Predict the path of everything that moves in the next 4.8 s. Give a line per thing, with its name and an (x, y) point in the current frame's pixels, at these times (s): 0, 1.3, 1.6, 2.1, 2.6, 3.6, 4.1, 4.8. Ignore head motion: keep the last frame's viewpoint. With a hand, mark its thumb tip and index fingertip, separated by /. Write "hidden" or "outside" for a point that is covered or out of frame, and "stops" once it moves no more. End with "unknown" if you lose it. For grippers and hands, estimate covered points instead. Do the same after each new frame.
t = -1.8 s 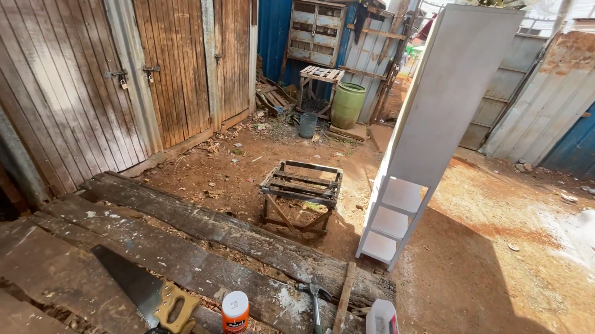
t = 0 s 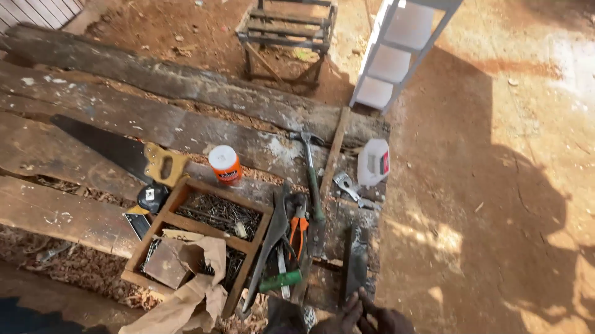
flat steel plane blade: hidden (378, 326) (384, 310) (387, 303) (386, 303) (380, 290) (379, 286) outside
left hand: (356, 316)/(362, 299) outside/(377, 305) outside/(386, 284) outside/(384, 286) outside/(384, 287) (388, 325)/(377, 280) (388, 321)/(376, 276) outside/(374, 324)
right hand: (360, 319)/(358, 301) (374, 320)/(375, 301) (381, 301)/(378, 301) (378, 299)/(378, 304) (380, 301)/(380, 305) (371, 287)/(381, 306) (369, 286)/(383, 304) outside/(369, 317)

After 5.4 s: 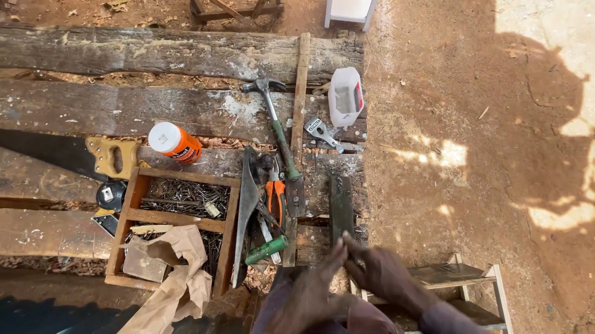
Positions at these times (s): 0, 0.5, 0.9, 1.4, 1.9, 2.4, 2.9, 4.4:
flat steel plane blade: (350, 257) (350, 256) (353, 271) (356, 271) (357, 271) (361, 269) (362, 268) (362, 262)
left hand: (359, 294)/(343, 246) (360, 292)/(345, 244) (363, 322)/(347, 256) (371, 322)/(352, 256) (364, 324)/(352, 258) (365, 320)/(357, 260) (370, 320)/(360, 257) (367, 303)/(357, 248)
right hand: (344, 259)/(341, 238) (344, 258)/(342, 238) (345, 277)/(343, 250) (348, 276)/(349, 250) (349, 276)/(349, 247) (353, 272)/(354, 254) (356, 270)/(356, 256) (353, 264)/(353, 242)

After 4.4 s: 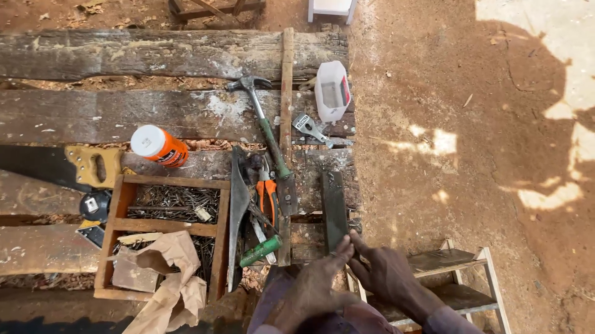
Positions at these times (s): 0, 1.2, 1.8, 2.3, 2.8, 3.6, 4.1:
flat steel plane blade: (357, 257) (354, 218) (351, 229) (353, 235) (356, 240) (354, 216) (355, 217)
left hand: (364, 297)/(352, 243) (362, 264)/(350, 210) (366, 271)/(348, 214) (368, 278)/(351, 213) (370, 291)/(351, 232) (361, 258)/(351, 203) (363, 256)/(352, 202)
right hand: (349, 260)/(348, 238) (344, 225)/(351, 223) (341, 229)/(343, 224) (345, 235)/(344, 226) (342, 244)/(348, 243) (343, 220)/(351, 221) (350, 218)/(357, 228)

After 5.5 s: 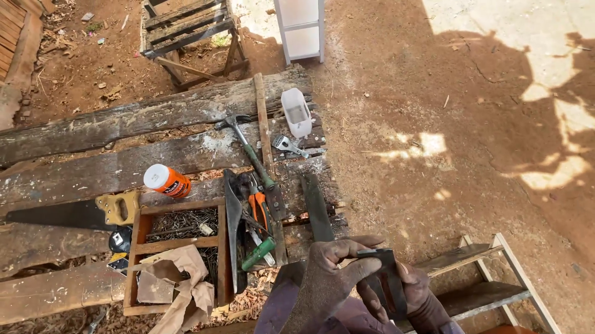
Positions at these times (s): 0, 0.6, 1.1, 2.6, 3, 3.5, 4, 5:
flat steel plane blade: (385, 276) (387, 285) (384, 289) (321, 204) (322, 218) (321, 209) (320, 204) (319, 198)
left hand: (378, 261)/(383, 258) (393, 290)/(392, 281) (380, 288)/(382, 277) (325, 245)/(314, 205) (333, 265)/(317, 218) (332, 255)/(315, 210) (329, 240)/(314, 200) (329, 227)/(315, 194)
right hand: (399, 267)/(353, 262) (404, 294)/(368, 272) (406, 306)/(394, 272) (323, 210)/(328, 209) (316, 230)/(327, 230) (317, 216)/(323, 214) (319, 207)/(319, 193) (318, 204)/(320, 198)

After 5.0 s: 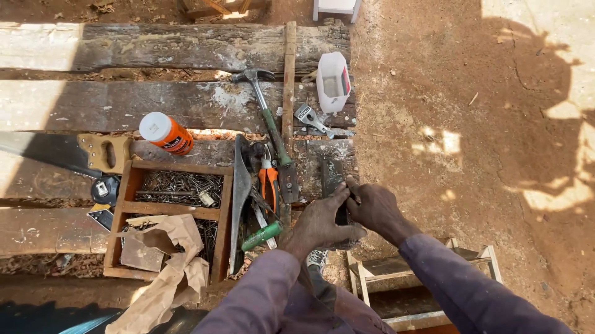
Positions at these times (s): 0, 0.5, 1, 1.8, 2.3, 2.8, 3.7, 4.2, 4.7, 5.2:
flat steel plane blade: (351, 195) (353, 196) (351, 204) (354, 199) (355, 196) (354, 201) (353, 198) (351, 205) (351, 215) (350, 227)
left hand: (365, 236)/(348, 189) (370, 241)/(351, 191) (373, 250)/(350, 200) (372, 234)/(350, 189) (366, 236)/(351, 193) (368, 241)/(354, 192) (365, 234)/(348, 188) (367, 239)/(347, 195) (367, 257)/(347, 210) (367, 269)/(348, 224)
right hand: (347, 200)/(348, 192) (346, 204)/(346, 191) (344, 214)/(343, 195) (350, 199)/(346, 190) (349, 202)/(350, 194) (347, 207)/(349, 197) (346, 197)/(349, 202) (347, 205)/(347, 190) (346, 226)/(345, 206) (343, 236)/(344, 222)

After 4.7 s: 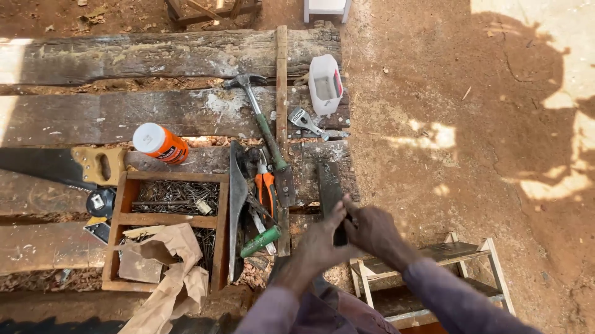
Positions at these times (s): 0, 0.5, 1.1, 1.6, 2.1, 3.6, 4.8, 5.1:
flat steel plane blade: (349, 214) (348, 227) (350, 246) (350, 242) (408, 261) (408, 311) stops
left hand: (366, 256)/(344, 210) (366, 269)/(346, 224) (370, 276)/(342, 229) (371, 275)/(343, 225) (356, 238)/(337, 213) (416, 314)/(414, 306) (429, 308)/(426, 289) (424, 313)/(424, 286)
right hand: (344, 226)/(342, 206) (341, 236)/(342, 222) (342, 240)/(340, 220) (343, 239)/(340, 214) (401, 234)/(381, 215) (441, 321)/(382, 289) (412, 288)/(366, 273) (410, 291)/(358, 274)

